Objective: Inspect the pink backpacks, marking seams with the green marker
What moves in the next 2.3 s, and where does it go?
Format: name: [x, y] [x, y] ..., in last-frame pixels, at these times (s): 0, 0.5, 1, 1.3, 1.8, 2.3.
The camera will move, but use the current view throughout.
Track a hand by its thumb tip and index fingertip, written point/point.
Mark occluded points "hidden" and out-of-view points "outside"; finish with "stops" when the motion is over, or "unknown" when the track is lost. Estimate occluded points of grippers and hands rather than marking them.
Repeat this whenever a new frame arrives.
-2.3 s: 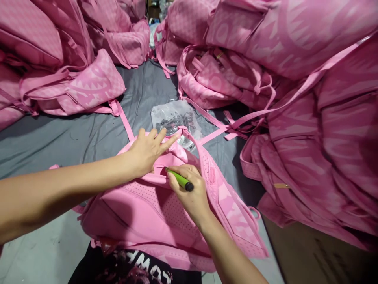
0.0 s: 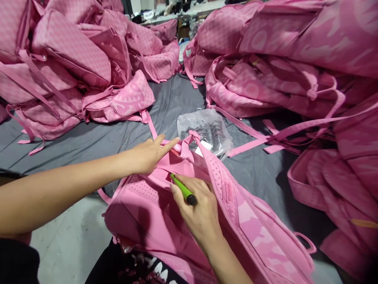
green marker: [184, 190] [171, 182] [172, 182] [178, 183] [196, 190] [204, 189]
pink camouflage backpack: [198, 219] [191, 215] [190, 215] [186, 215] [188, 215] [188, 211]
left hand: [154, 161]/[178, 140] [155, 160]/[178, 139] [154, 159]/[177, 139] [155, 158]/[177, 140] [184, 172]/[210, 150] [189, 161]/[204, 150]
right hand: [172, 184]/[173, 176] [165, 179]/[162, 172] [165, 179]/[160, 172] [171, 179]/[167, 172] [187, 182]/[184, 176] [194, 183]/[189, 176]

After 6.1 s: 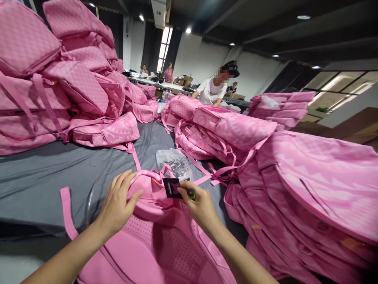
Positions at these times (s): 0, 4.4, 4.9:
green marker: [191, 193] hidden [285, 207]
pink camouflage backpack: [151, 241] outside outside
stack of pink backpacks: [310, 217] [373, 235] outside
right hand: [179, 189]/[176, 190] [264, 212]/[264, 215] [280, 203]/[279, 208]

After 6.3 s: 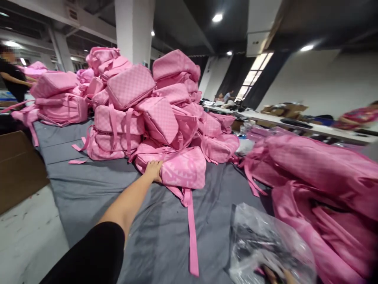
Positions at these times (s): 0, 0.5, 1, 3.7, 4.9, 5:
pink checkered shark-mouth backpack: [174, 166] [169, 226] outside hidden hidden hidden
left hand: [166, 171]/[164, 162] [196, 247]/[196, 235] outside/[118, 267] outside outside outside

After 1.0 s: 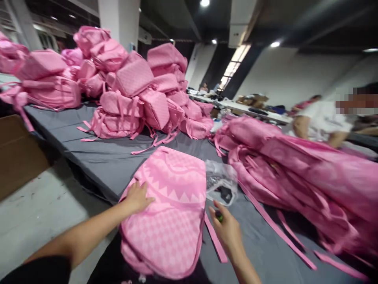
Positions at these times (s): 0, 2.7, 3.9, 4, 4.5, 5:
green marker: [219, 215] [209, 263] [203, 254] [204, 254] [212, 260] [239, 242]
pink checkered shark-mouth backpack: [167, 209] [185, 228] [204, 226] [201, 222] [201, 223] [196, 219]
left hand: [154, 198]/[148, 184] [167, 226]/[173, 210] [212, 219]/[203, 208] [213, 205]/[204, 195] [210, 214]/[200, 201] [203, 229]/[201, 216]
right hand: [210, 209]/[210, 203] [201, 266]/[204, 246] [199, 254]/[206, 239] [200, 256]/[207, 241] [206, 253]/[215, 243] [228, 230]/[221, 232]

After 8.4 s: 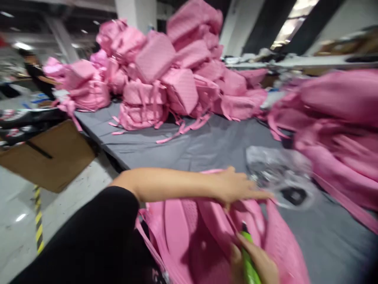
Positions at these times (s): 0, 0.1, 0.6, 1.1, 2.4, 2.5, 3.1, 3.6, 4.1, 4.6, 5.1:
green marker: [250, 259] [246, 268] [266, 258] [255, 242] [249, 232] [245, 228] [239, 230] [233, 231] [236, 224] [222, 208] [219, 204]
pink checkered shark-mouth backpack: [219, 237] [220, 253] [226, 252] [221, 244] [218, 237] [217, 237] [207, 206] [213, 243] [218, 245] [220, 238] [216, 236]
left hand: [226, 199]/[269, 193] [228, 203]/[270, 194] [230, 205]/[266, 195] [230, 200]/[260, 188] [234, 197]/[257, 188] [234, 198]/[255, 187] [213, 179]/[242, 172] [202, 182]/[231, 170] [200, 177]/[230, 169] stops
right hand: [230, 240]/[233, 229] [229, 248]/[231, 238] [250, 247]/[256, 224] [240, 225]/[236, 220] [232, 215]/[231, 214] [232, 214]/[230, 212] unknown

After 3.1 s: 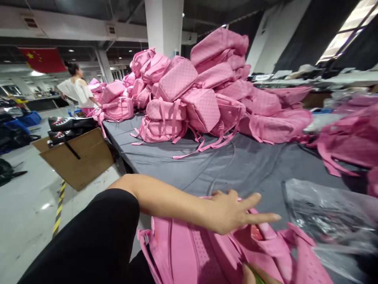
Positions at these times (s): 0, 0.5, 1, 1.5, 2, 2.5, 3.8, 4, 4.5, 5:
green marker: outside outside outside [248, 261] [243, 254] [240, 247] outside outside [257, 259] [231, 239]
pink checkered shark-mouth backpack: [227, 252] outside outside outside outside outside [244, 277] [233, 282] [220, 282] [223, 283]
black card with pink print: hidden hidden hidden hidden hidden hidden outside outside [239, 241] hidden
left hand: [236, 217]/[279, 219] [222, 218]/[262, 212] [220, 211]/[261, 209] [223, 209]/[261, 208] [222, 209]/[261, 208] [220, 208]/[256, 207] [218, 206]/[253, 207] [221, 208]/[257, 207] [207, 223]/[215, 192] [203, 216]/[213, 194]

